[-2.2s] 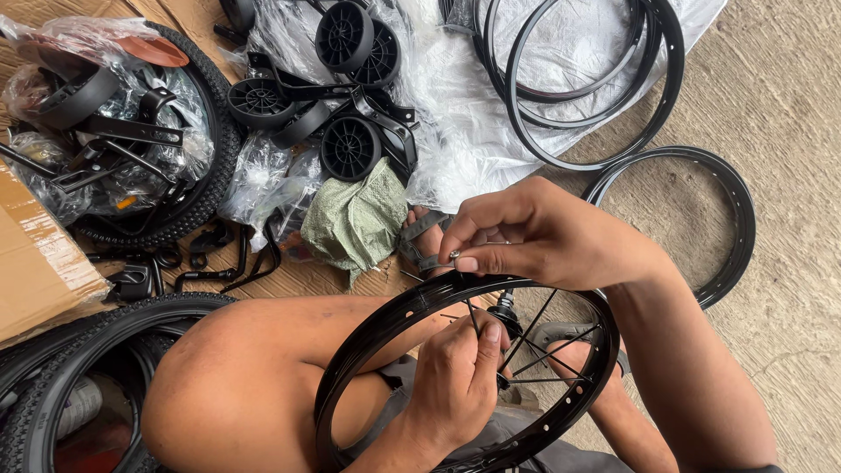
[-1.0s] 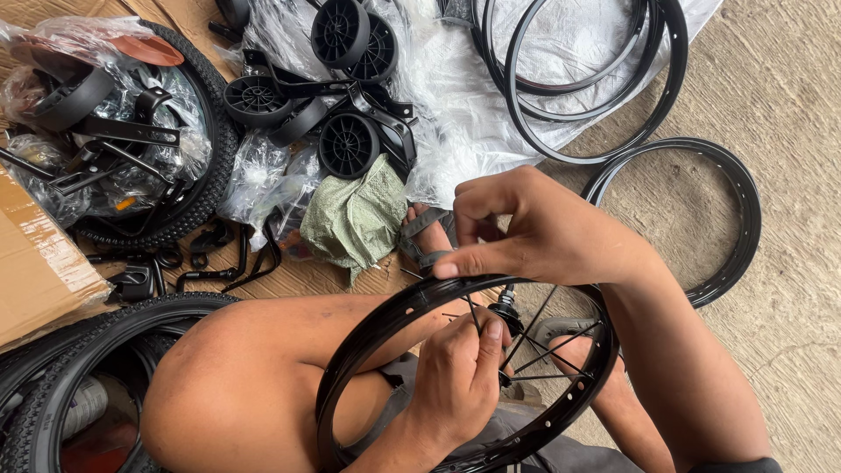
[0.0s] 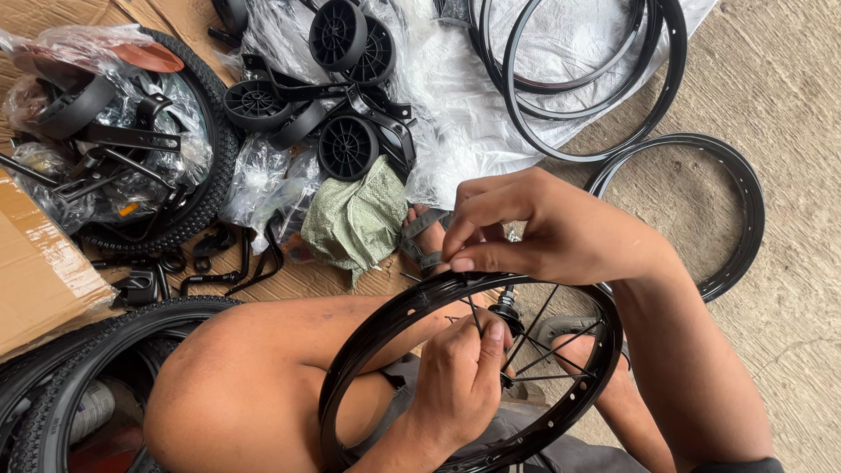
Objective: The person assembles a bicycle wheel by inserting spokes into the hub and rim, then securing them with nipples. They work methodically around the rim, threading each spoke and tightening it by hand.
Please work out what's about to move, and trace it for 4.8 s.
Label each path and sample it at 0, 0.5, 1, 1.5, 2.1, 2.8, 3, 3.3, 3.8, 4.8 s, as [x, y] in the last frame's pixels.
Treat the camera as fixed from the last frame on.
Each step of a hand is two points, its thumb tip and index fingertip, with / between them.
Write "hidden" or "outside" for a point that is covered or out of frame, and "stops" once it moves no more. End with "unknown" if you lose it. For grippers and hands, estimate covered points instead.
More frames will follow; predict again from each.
black bicycle wheel with hub and spokes: [470, 376] [468, 378] [457, 377] [442, 358] [442, 360] [436, 354] [434, 353] [436, 354] [468, 367] [533, 369]
small silver spoke nipple: hidden hidden hidden [401, 239] [434, 270] [422, 263] [419, 262] [422, 259] hidden hidden
left hand: [500, 322]/[506, 347] [498, 321]/[502, 347] [486, 314]/[493, 342] [464, 306]/[476, 329] [459, 361]/[479, 340] [470, 363]/[475, 351] [471, 359]/[467, 352] [473, 358]/[472, 356] [498, 386]/[495, 382] [546, 358]/[548, 341]
right hand: [451, 275]/[455, 262] [444, 268]/[461, 255] [429, 264]/[470, 256] [470, 471]/[488, 389] [490, 402]/[505, 385] [498, 389]/[508, 373] [496, 389]/[504, 368] [552, 294]/[569, 256] [576, 303]/[588, 293] [653, 368]/[667, 385]

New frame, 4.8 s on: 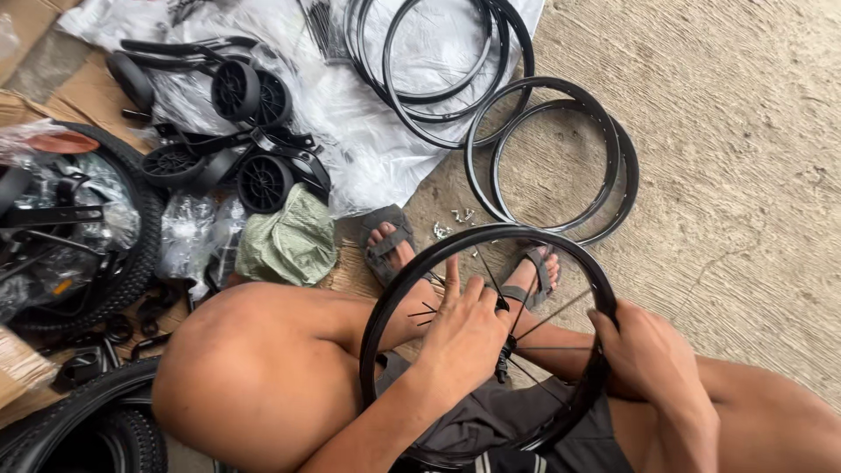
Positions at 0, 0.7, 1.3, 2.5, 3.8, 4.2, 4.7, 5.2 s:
black bicycle wheel with hub and spokes: [489, 346] [480, 344] [482, 337] [493, 334] [493, 326] [491, 330] [488, 329] [479, 334]
left hand: [490, 328]/[491, 313] [510, 338]/[504, 337] [477, 331]/[480, 322] [483, 320]/[492, 315] [466, 301]/[481, 300] [456, 302]/[473, 313] [453, 303]/[470, 316] [447, 303]/[462, 322]
right hand: [594, 315]/[613, 328] [585, 331]/[591, 325] [542, 325]/[548, 297] [492, 331]/[491, 326] [494, 305]/[498, 265] [493, 310]/[506, 303] [490, 312]/[501, 296] [589, 254]/[592, 225]

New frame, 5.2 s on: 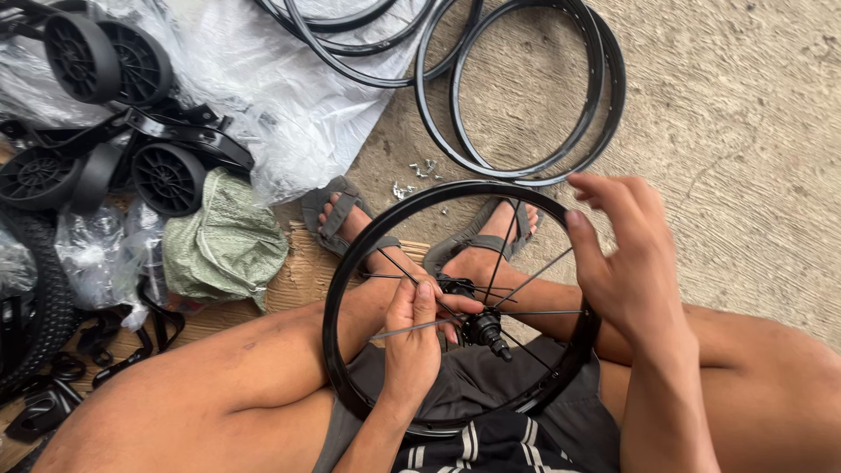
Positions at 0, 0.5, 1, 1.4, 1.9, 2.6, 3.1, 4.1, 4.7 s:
left hand: [422, 282]/[441, 297] [417, 281]/[436, 298] [422, 284]/[443, 299] [423, 283]/[446, 299] [428, 286]/[448, 303] [438, 291]/[455, 307] [435, 297]/[454, 312] [431, 300]/[444, 310] [425, 294]/[440, 306]
right hand: [574, 214]/[576, 179] [592, 308]/[596, 298] [590, 252]/[590, 214] [544, 223]/[532, 185] [538, 222]/[531, 194] [548, 227]/[547, 206] [539, 215]/[538, 195] [456, 339]/[450, 316] [581, 264]/[585, 237]

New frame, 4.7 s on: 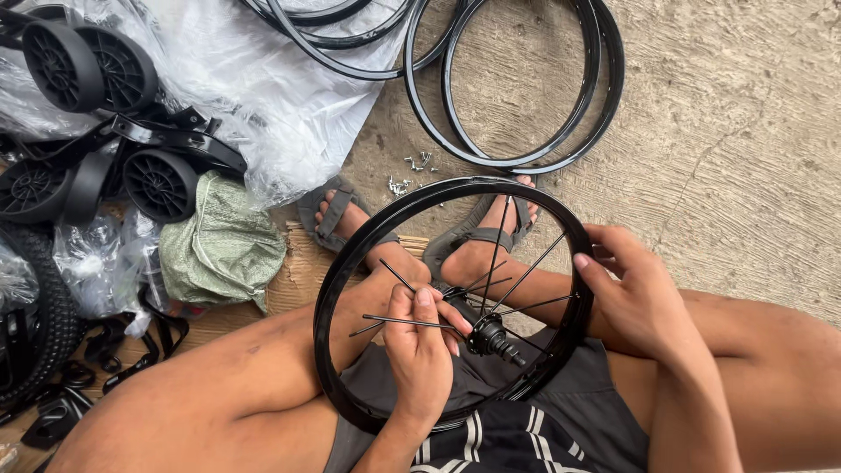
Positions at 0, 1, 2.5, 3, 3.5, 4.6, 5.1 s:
black bicycle wheel with hub and spokes: [453, 305] [454, 302] [441, 293] [456, 289] [454, 288] [449, 286] [441, 279]
left hand: [424, 290]/[440, 301] [421, 291]/[438, 303] [390, 288]/[410, 298] [420, 284]/[434, 293] [410, 282]/[425, 286] [396, 281]/[412, 284] [387, 278]/[403, 276]
right hand: [582, 252]/[586, 225] [584, 297]/[595, 295] [555, 341]/[577, 281] [484, 335]/[486, 290] [452, 303]/[456, 286] [444, 280]/[442, 256] [438, 271]/[436, 246]

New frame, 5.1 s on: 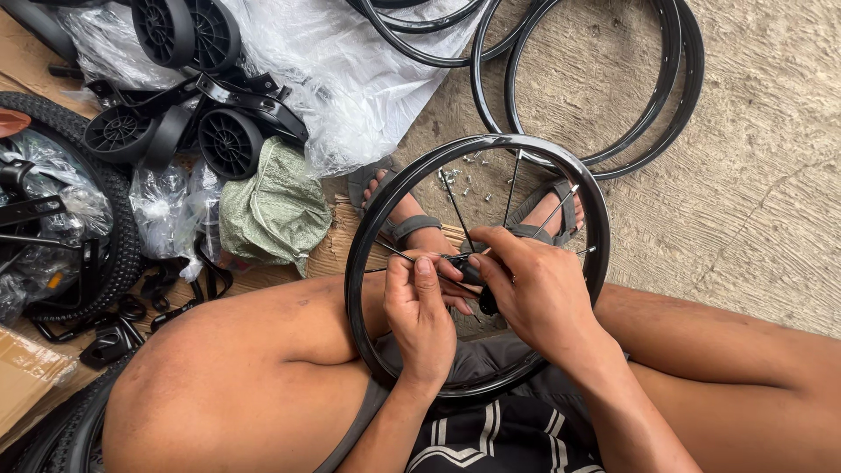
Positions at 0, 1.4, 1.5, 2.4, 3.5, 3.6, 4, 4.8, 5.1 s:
black bicycle wheel with hub and spokes: [477, 268] [477, 264] [475, 263] [465, 259] [478, 301] [475, 306] [474, 303] [488, 295] [474, 290]
left hand: [424, 259]/[439, 261] [420, 261]/[437, 263] [416, 261]/[433, 263] [443, 256]/[444, 251] [470, 280]/[475, 271] [471, 281]/[475, 277] [475, 276]/[480, 268] [490, 257]/[493, 267] [469, 248]/[474, 252]
right hand: [475, 259]/[478, 235] [476, 259]/[477, 237] [472, 260]/[474, 236] [468, 252]/[465, 229] [574, 188]/[574, 211] [594, 209]/[587, 242] [617, 239]/[590, 256] [633, 220]/[612, 257] [606, 201]/[599, 248]

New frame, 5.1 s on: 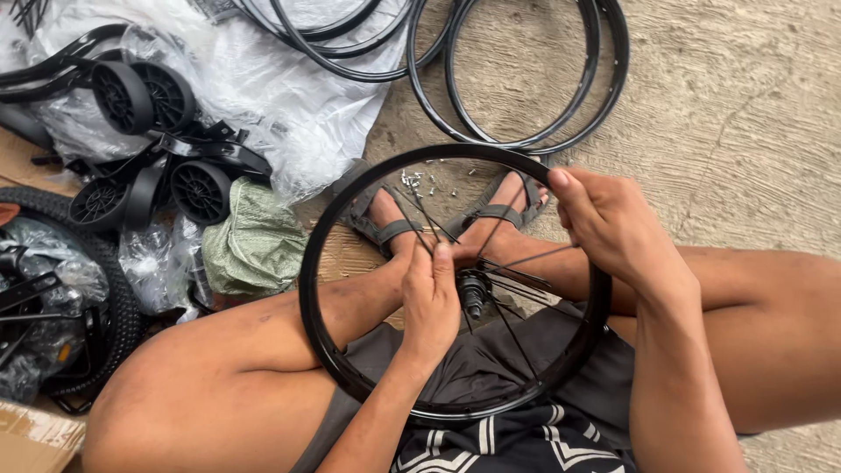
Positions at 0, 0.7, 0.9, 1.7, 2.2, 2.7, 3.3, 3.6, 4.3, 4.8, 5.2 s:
black bicycle wheel with hub and spokes: [455, 281] [455, 285] [458, 283] [466, 288] [464, 288] [465, 294] [460, 292] [456, 289] [427, 313] [433, 325] [435, 330]
left hand: [442, 243]/[451, 246] [453, 228]/[466, 249] [459, 232]/[474, 247] [459, 234]/[476, 252] [464, 234]/[480, 255] [473, 232]/[483, 250] [467, 208]/[460, 149] [477, 213]/[483, 161] [439, 258]/[442, 218] [455, 273]/[460, 229] [453, 276]/[466, 231]
right hand: [554, 169]/[563, 215] [555, 175]/[563, 217] [560, 176]/[567, 217] [575, 188]/[577, 226] [580, 197]/[584, 231] [591, 216]/[586, 228] [583, 213]/[590, 242] [595, 227]/[587, 244] [421, 162]/[420, 148] [430, 167]/[418, 152] [462, 198]/[440, 192]

